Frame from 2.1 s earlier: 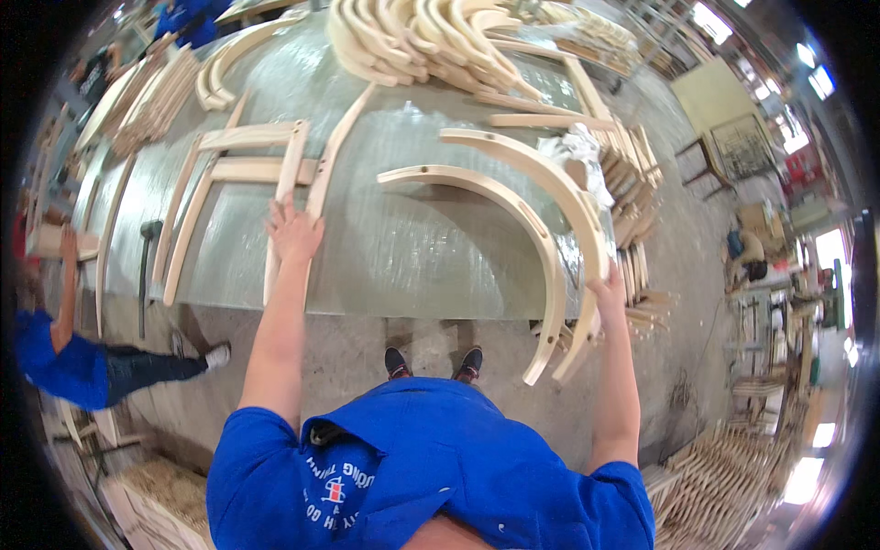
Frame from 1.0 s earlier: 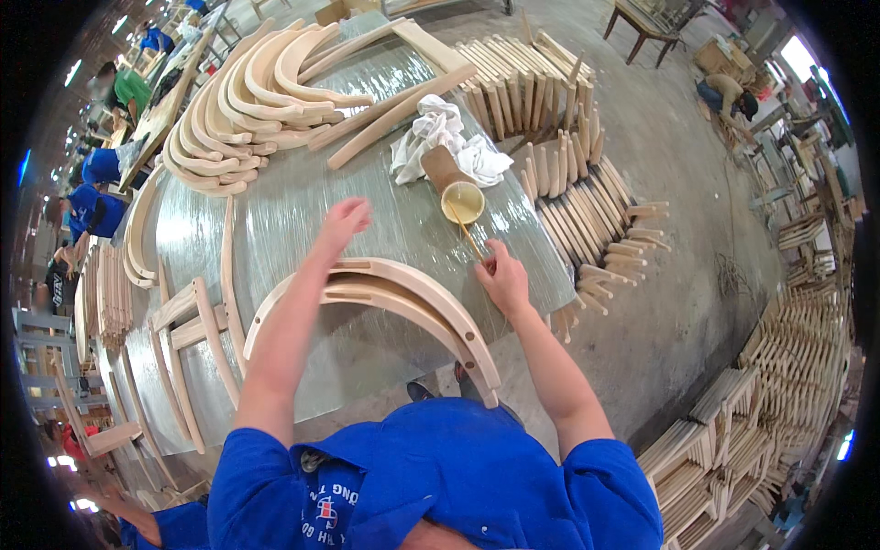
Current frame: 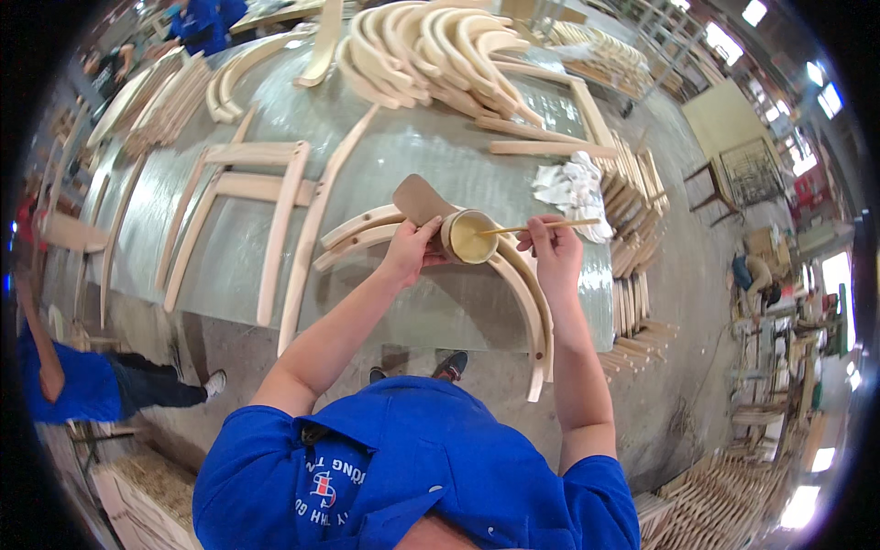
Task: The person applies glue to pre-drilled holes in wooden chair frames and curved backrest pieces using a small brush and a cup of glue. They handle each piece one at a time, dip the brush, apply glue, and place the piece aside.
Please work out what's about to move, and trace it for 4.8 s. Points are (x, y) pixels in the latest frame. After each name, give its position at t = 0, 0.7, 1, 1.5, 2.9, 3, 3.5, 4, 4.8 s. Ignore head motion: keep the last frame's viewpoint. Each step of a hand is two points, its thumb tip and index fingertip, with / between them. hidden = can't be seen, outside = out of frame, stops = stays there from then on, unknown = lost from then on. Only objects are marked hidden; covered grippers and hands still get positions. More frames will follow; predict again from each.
cup of glue with brown base plate: (467, 235) (353, 215) (286, 227) (279, 257) (309, 240) (317, 235) (281, 263) (276, 283) (379, 282)
thin glue brush: (539, 227) (403, 207) (420, 175) (372, 186) (373, 225) (382, 227) (386, 210) (360, 207) (444, 255)
left hand: (438, 216)/(445, 219) (328, 215)/(339, 212) (271, 240)/(283, 237) (263, 270)/(274, 264) (289, 247)/(300, 241) (295, 241)/(307, 236) (264, 274)/(275, 269) (259, 293)/(270, 287) (349, 279)/(360, 272)
right hand: (539, 219)/(534, 222) (436, 202)/(430, 213) (416, 169)/(419, 176) (366, 189)/(376, 187) (393, 212)/(391, 216) (393, 217)/(391, 225) (379, 206)/(391, 212) (353, 211)/(365, 211) (460, 244)/(461, 253)

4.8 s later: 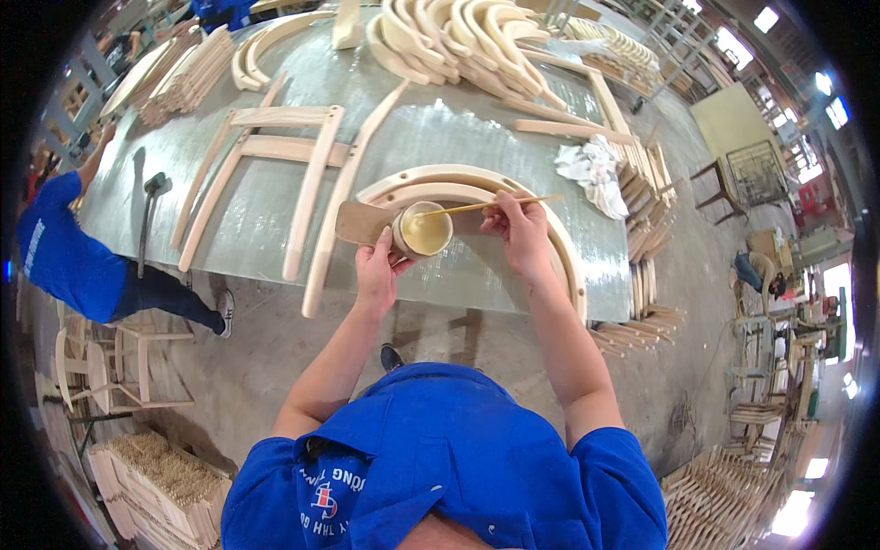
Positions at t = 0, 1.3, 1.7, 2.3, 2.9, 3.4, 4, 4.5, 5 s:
cup of glue with brown base plate: (421, 228) (491, 276) (495, 278) (534, 285) (534, 285) (489, 296) (503, 290) (496, 235) (499, 199)
thin glue brush: (484, 205) (605, 261) (606, 262) (606, 283) (628, 294) (590, 294) (603, 290) (555, 244) (563, 225)
left hand: (387, 229)/(396, 225) (465, 277)/(466, 277) (467, 278)/(469, 275) (506, 281)/(510, 277) (506, 283)/(510, 279) (463, 301)/(467, 298) (473, 290)/(475, 282) (464, 229)/(470, 225) (469, 187)/(475, 189)
right hand: (500, 195)/(500, 204) (600, 260)/(608, 264) (602, 257)/(610, 263) (624, 277)/(621, 281) (635, 283)/(631, 295) (580, 299)/(589, 302) (593, 286)/(598, 293) (576, 241)/(573, 246) (573, 217)/(568, 227)

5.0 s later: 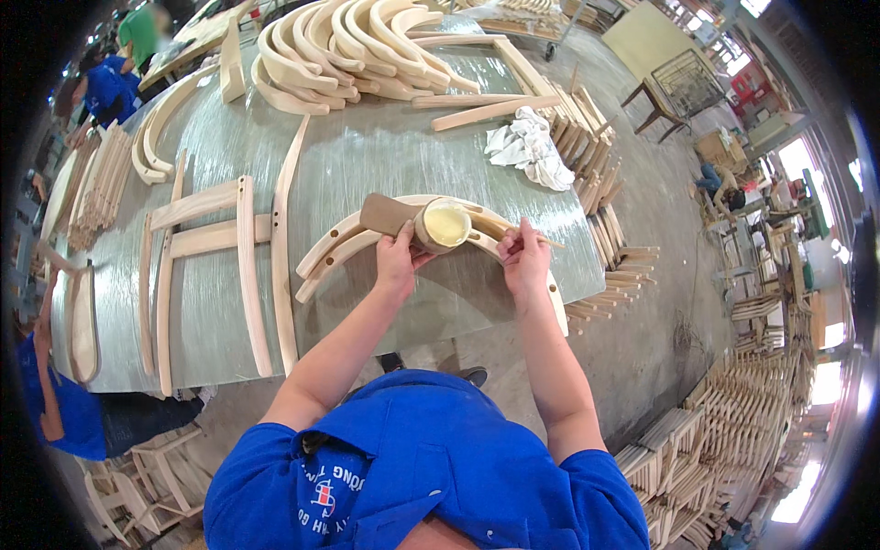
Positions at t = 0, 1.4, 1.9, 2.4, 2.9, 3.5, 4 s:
cup of glue with brown base plate: (441, 224) (397, 214) (397, 209) (398, 204) (399, 214) (419, 208) (442, 221)
thin glue brush: (516, 231) (478, 196) (486, 202) (495, 201) (492, 199) (494, 213) (501, 233)
left hand: (406, 223)/(413, 221) (362, 211)/(373, 211) (365, 203)/(376, 201) (364, 200)/(374, 195) (364, 207)/(372, 204) (383, 200)/(391, 196) (407, 211)/(416, 210)
right hand: (524, 219)/(522, 231) (468, 195)/(478, 201) (479, 199)/(489, 203) (491, 198)/(499, 202) (483, 197)/(494, 202) (488, 203)/(490, 212) (517, 228)/(514, 234)

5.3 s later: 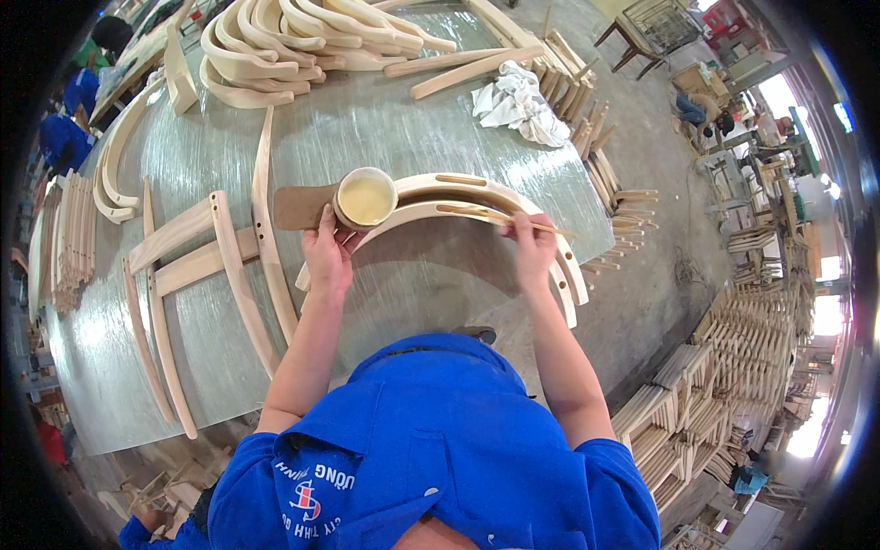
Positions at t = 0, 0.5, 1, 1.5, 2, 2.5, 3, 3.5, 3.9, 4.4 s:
cup of glue with brown base plate: (364, 199) (369, 210) (373, 203) (377, 200) (389, 206) (547, 167) (559, 163) stops
thin glue brush: (512, 221) (484, 217) (512, 231) (501, 217) (525, 218) (607, 211) (566, 196) (569, 191) (584, 207) (584, 207)
left hand: (328, 208)/(337, 202) (329, 219)/(337, 211) (334, 211)/(341, 202) (338, 206)/(348, 198) (349, 214)/(359, 204) (522, 144)/(520, 147) (506, 133)/(493, 134) (445, 232)/(442, 184) (422, 202)/(393, 164) (238, 386)/(243, 405)
right hand: (522, 215)/(520, 223) (485, 213)/(489, 219) (501, 225)/(504, 223) (495, 213)/(503, 220) (524, 219)/(534, 224) (616, 229)/(613, 224) (577, 209)/(569, 202) (584, 202)/(566, 195) (580, 226)/(567, 226) (573, 243)/(568, 246)

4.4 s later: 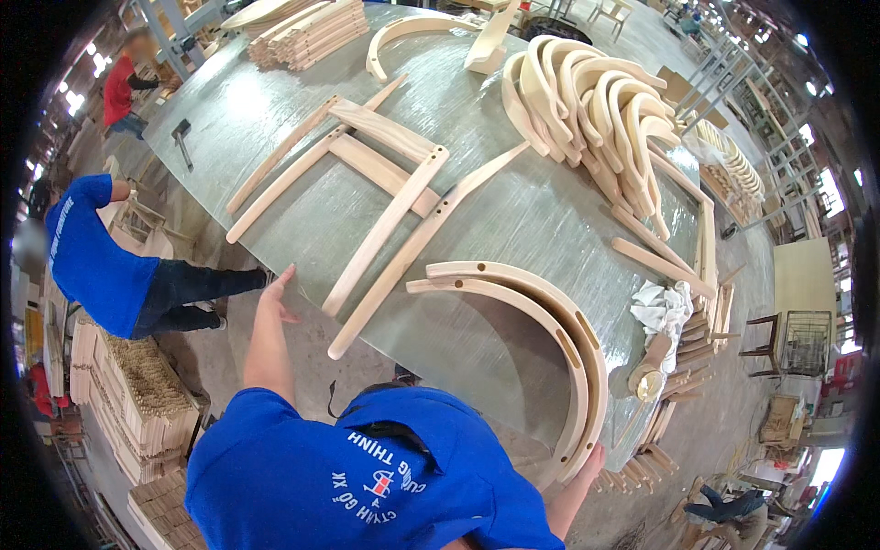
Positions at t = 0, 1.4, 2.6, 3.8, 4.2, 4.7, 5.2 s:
curved wooden rail with holes and slot: (571, 308) (563, 299) (563, 299) (522, 102) outside (414, 35) (383, 19)
curved wooden rail with holes and slot: (553, 327) (544, 318) (545, 316) (530, 127) (428, 2) (431, 42) (395, 28)
stacked pair of wooden chair frames: (382, 154) (373, 152) (335, 143) (292, 134) stops
left hand: (292, 262)/(276, 275) (407, 259)/(390, 247) (344, 255)/(329, 227) (417, 233)/(405, 215) (383, 77)/(364, 78) (393, 75)/(398, 81) (354, 54)/(357, 62)
right hand: (598, 438)/(592, 436) (568, 432)/(609, 407) (569, 432)/(612, 410) (651, 136)/(647, 87) (608, 48)/(615, 20) (655, 154)/(662, 145) (604, 148)/(609, 145)

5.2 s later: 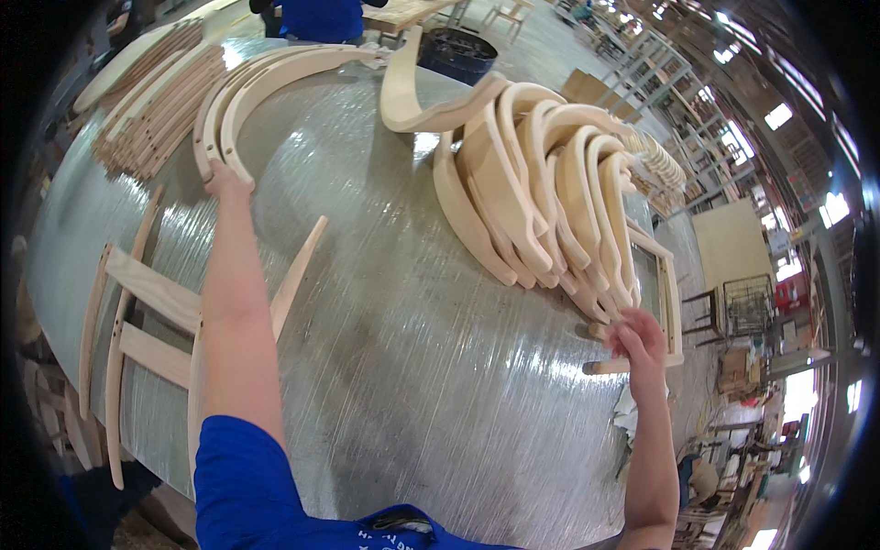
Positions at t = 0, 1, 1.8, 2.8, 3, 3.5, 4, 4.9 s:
wide curved wooden backrest: (403, 99) (447, 98) hidden hidden hidden hidden hidden hidden
left hand: (213, 152)/(220, 159) (436, 176)/(410, 161) (546, 309)/(529, 301) (624, 511)/(622, 516) (616, 483)/(615, 487) (609, 455)/(598, 453) (610, 451)/(596, 451) (609, 473)/(602, 460)
right hand: (622, 322)/(623, 306) (621, 442)/(621, 437) outside (637, 540)/(635, 537) (647, 489)/(646, 487) (625, 449)/(629, 440) (620, 450)/(631, 430) (628, 470)/(618, 469)

